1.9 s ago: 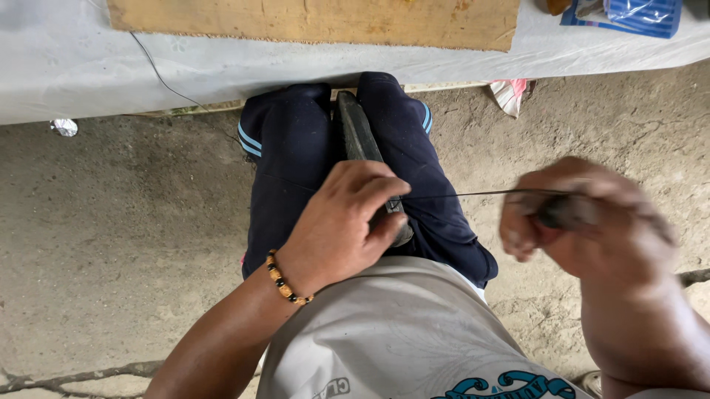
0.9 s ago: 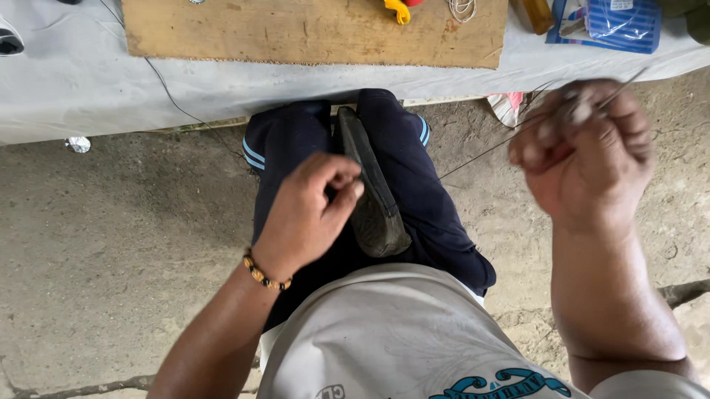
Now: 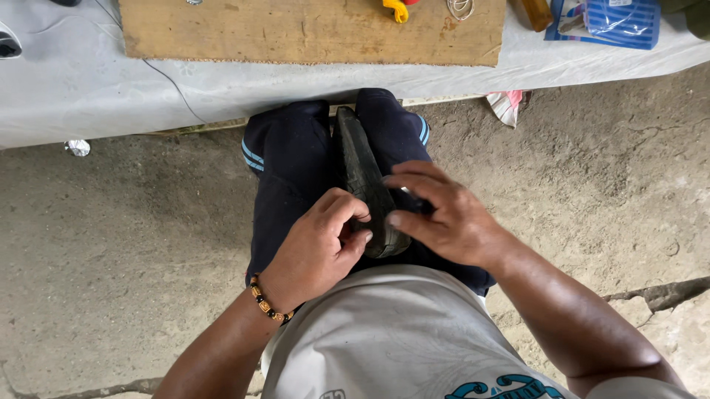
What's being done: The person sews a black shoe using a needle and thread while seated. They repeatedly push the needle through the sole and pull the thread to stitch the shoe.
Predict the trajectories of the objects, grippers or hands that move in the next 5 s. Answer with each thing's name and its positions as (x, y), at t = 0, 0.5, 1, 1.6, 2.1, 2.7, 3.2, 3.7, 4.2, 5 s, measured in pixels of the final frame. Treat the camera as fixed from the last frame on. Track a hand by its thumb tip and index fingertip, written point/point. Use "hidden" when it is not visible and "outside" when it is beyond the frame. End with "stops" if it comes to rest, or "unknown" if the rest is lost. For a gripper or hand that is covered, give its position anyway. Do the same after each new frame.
black shoe: (365, 181) (367, 180) (367, 185) (369, 184) (380, 184) (368, 188) (369, 181) (372, 184) (375, 195) (377, 186)
red-handled sewing awl: (413, 201) (415, 214) (411, 213) (472, 181) (438, 193) (397, 184) (416, 210) (422, 209) (440, 213) (448, 231)
left hand: (363, 231)/(364, 219) (369, 233)/(364, 214) (336, 220)/(309, 228) (350, 259)/(367, 193) (376, 241)/(378, 163) (370, 247)/(348, 219) (374, 227)/(372, 212) (389, 232)/(364, 219) (319, 210)/(305, 179) (399, 243)/(383, 222)
right hand: (392, 216)/(387, 184) (381, 228)/(413, 214) (383, 223)/(414, 223) (459, 188)/(464, 137) (438, 202)/(425, 195) (394, 186)/(380, 175) (399, 220)/(406, 227) (406, 219)/(411, 232) (440, 222)/(415, 212) (449, 240)/(443, 225)

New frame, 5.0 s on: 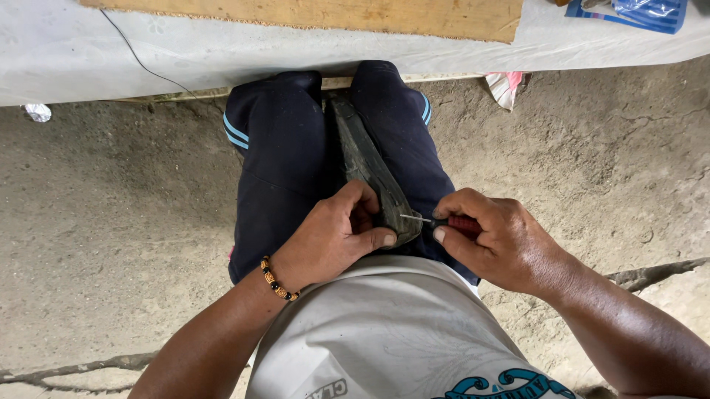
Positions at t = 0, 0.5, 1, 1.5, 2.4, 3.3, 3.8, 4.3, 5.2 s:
red-handled sewing awl: (446, 223) (445, 220) (433, 217) (430, 216) (435, 211) (424, 197) (423, 201) (419, 201) (438, 199)
left hand: (394, 233)/(377, 210) (404, 233)/(386, 212) (406, 234)/(385, 211) (409, 233)/(390, 209) (407, 233)/(383, 209) (377, 240)/(377, 246) (372, 218)/(365, 207) (372, 226)/(389, 223) (403, 229)/(393, 167)
right hand: (446, 232)/(440, 216) (438, 220)/(450, 218) (426, 218)/(426, 215) (427, 225)/(430, 209) (424, 213)/(424, 209) (419, 202)/(438, 203) (416, 209)/(426, 203) (417, 206)/(429, 206) (406, 223)/(436, 197)

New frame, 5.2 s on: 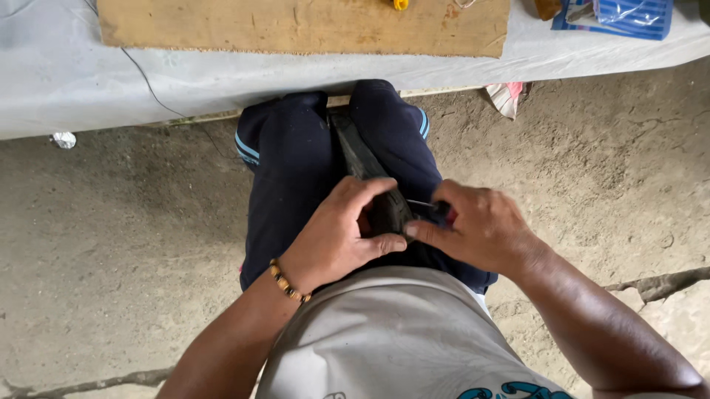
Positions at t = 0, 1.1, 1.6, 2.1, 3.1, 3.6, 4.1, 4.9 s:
black shoe: (372, 175) (371, 184) (369, 186) (370, 185) (382, 210) (382, 210) (382, 210) (368, 183)
red-handled sewing awl: (439, 208) (419, 209) (415, 198) (423, 205) (549, 263) (521, 168) (443, 189) (423, 208)
black thread: hidden hidden hidden hidden (476, 151) (446, 179) (392, 210) (287, 191)
left hand: (405, 238)/(394, 178) (272, 175)/(251, 201) (362, 223)/(365, 201) (370, 221)/(371, 209) (441, 183)/(430, 185) (395, 145)/(398, 118) (359, 238)/(342, 244) (368, 223)/(364, 219)
right hand: (409, 232)/(438, 206) (385, 232)/(414, 207) (418, 202)/(414, 185) (426, 207)/(417, 194) (527, 287)/(497, 270) (518, 165)/(498, 158) (433, 188)/(410, 160) (398, 215)/(411, 212)

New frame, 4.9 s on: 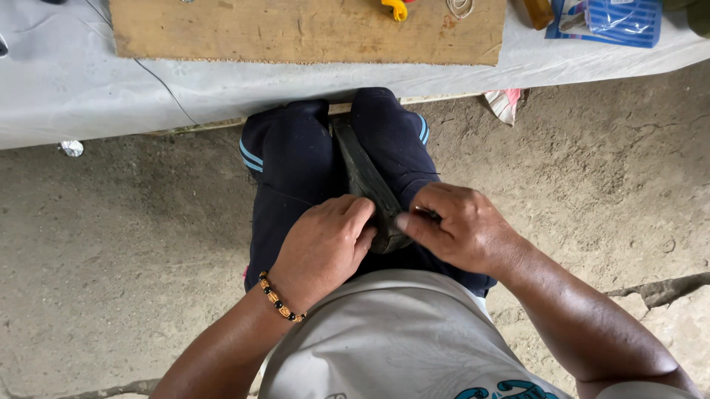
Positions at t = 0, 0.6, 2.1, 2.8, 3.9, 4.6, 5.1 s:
black shoe: (368, 186) (371, 184) (382, 181) (386, 175) (376, 171) (370, 170) (366, 163)
red-handled sewing awl: (423, 212) (423, 215) (436, 207) (454, 204) (435, 202) (424, 199) (424, 196)
black thread: (291, 196) (346, 217) (410, 138) (410, 138) (410, 138) (410, 138) (353, 162)
left hand: (369, 227)/(366, 223) (345, 218)/(318, 220) (394, 218)/(378, 204) (403, 218)/(383, 204) (409, 219)/(385, 205) (407, 216)/(382, 203) (379, 221)/(388, 222)
right hand: (399, 218)/(412, 216) (388, 218)/(420, 224) (441, 219)/(430, 198) (450, 213)/(443, 198) (433, 199)/(435, 201) (416, 203)/(415, 198) (419, 203)/(438, 204)

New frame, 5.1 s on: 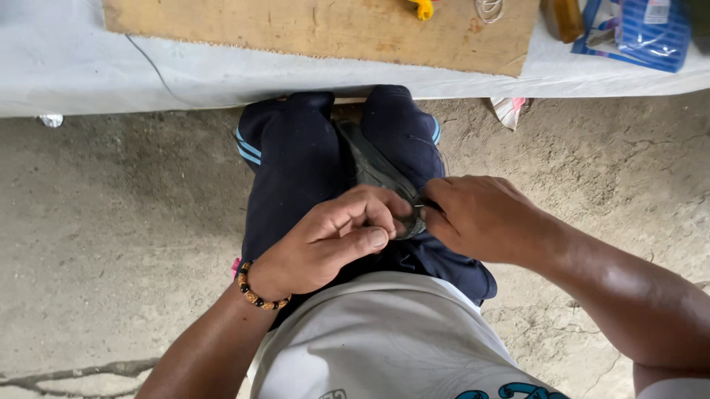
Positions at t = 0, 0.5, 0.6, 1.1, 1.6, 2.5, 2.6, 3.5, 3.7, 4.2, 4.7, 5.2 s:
black shoe: (379, 175) (380, 181) (378, 180) (384, 189) (382, 187) (374, 191) stops
red-handled sewing awl: (428, 204) (425, 210) (425, 211) (444, 209) (456, 187) (422, 206) (426, 205) (425, 220) (417, 231) (422, 213) (549, 224) (463, 199)
black thread: (358, 163) (297, 184) (295, 183) (364, 190) (425, 197) (343, 194) (425, 170) (425, 170) (425, 170) (421, 165) (482, 204) hidden
left hand: (385, 233)/(394, 234) (374, 221)/(389, 205) (372, 217)/(386, 215) (402, 233)/(389, 167) (400, 233)/(396, 179) (278, 170)/(264, 149) (292, 182)/(278, 153) (369, 218)/(373, 203) (363, 217)/(372, 207) (364, 215)/(373, 204) (348, 223)/(368, 213) (351, 216)/(352, 207)
right hand: (423, 211)/(442, 213) (414, 225)/(432, 207) (411, 228)/(437, 207) (405, 225)/(442, 207) (451, 183)/(442, 192) (408, 219)/(412, 195) (420, 210)/(414, 193) (432, 216)/(413, 215) (425, 238)/(405, 228) (428, 219)/(420, 202) (553, 216)/(529, 223) (453, 199)/(437, 176)

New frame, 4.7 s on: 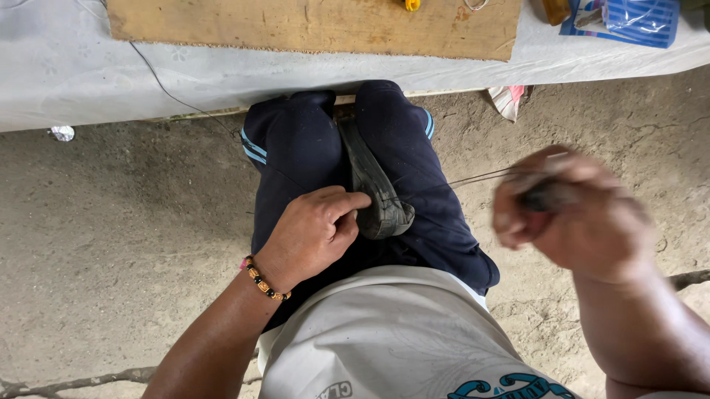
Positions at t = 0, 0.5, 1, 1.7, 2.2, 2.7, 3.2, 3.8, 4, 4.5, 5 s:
black shoe: (374, 184) (373, 186) (373, 186) (372, 180) (389, 192) (382, 191) (395, 186) (399, 184) (399, 184) (395, 185) (391, 183)
red-handled sewing awl: (540, 197) (459, 185) (447, 219) (411, 201) (470, 177) (444, 198) (457, 203) (465, 205) (460, 205) (452, 202) (450, 202)
black thread: (472, 178) hidden hidden hidden (414, 152) stops
left hand: (349, 215)/(368, 204) (352, 207)/(352, 199) (356, 214)/(352, 203) (346, 204)/(323, 208) (393, 238)/(391, 164) (293, 174)/(265, 159) (409, 222)/(387, 201) (412, 217)/(390, 201) (414, 218)/(391, 203) stops
right hand: (545, 191)/(520, 196) (450, 185)/(434, 164) (447, 214)/(430, 225) (382, 203)/(412, 199) (457, 190)/(450, 159) (452, 211)/(430, 191) (456, 216)/(448, 195) (461, 215)/(455, 198) (460, 207)/(460, 205) (447, 204)/(446, 201) (439, 209)/(435, 201)

